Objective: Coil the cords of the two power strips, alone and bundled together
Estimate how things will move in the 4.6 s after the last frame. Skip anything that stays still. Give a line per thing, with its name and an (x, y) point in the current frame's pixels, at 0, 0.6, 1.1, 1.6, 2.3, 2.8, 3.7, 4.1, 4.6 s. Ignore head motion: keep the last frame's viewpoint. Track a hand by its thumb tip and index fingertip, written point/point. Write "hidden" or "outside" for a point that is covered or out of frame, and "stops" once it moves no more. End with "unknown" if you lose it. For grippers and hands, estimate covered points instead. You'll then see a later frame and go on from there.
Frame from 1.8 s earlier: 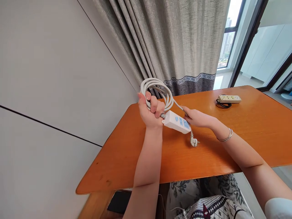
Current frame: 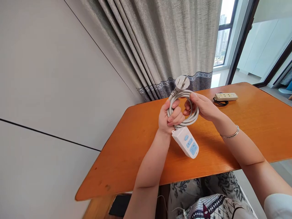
white power strip with blue sockets and white cord: (185, 141) (182, 138) (181, 137) (181, 136) (179, 135) (179, 135) (181, 131) (181, 130) (174, 124)
left hand: (167, 97)/(172, 108) (172, 94)/(182, 101) (173, 91)/(182, 105) (177, 94)/(185, 106) (178, 95)/(185, 107) (174, 95)/(185, 105) (173, 93)/(181, 102) (168, 92)/(177, 99) (134, 88)/(148, 94)
right hand: (186, 90)/(179, 98) (189, 89)/(192, 98) (186, 93)/(191, 101) (185, 97)/(188, 104) (185, 99)/(182, 101) (187, 97)/(179, 95) (187, 94)/(183, 95) (189, 88)/(190, 98) (178, 134)/(175, 129)

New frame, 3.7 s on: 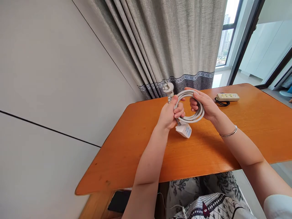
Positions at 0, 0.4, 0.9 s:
white power strip with blue sockets and white cord: (183, 129) (183, 128) (176, 122)
left hand: (176, 91)/(183, 100) (171, 90)/(180, 97) (138, 85)/(152, 90)
right hand: (191, 92)/(186, 93) (193, 86)/(193, 97) (180, 132)/(177, 127)

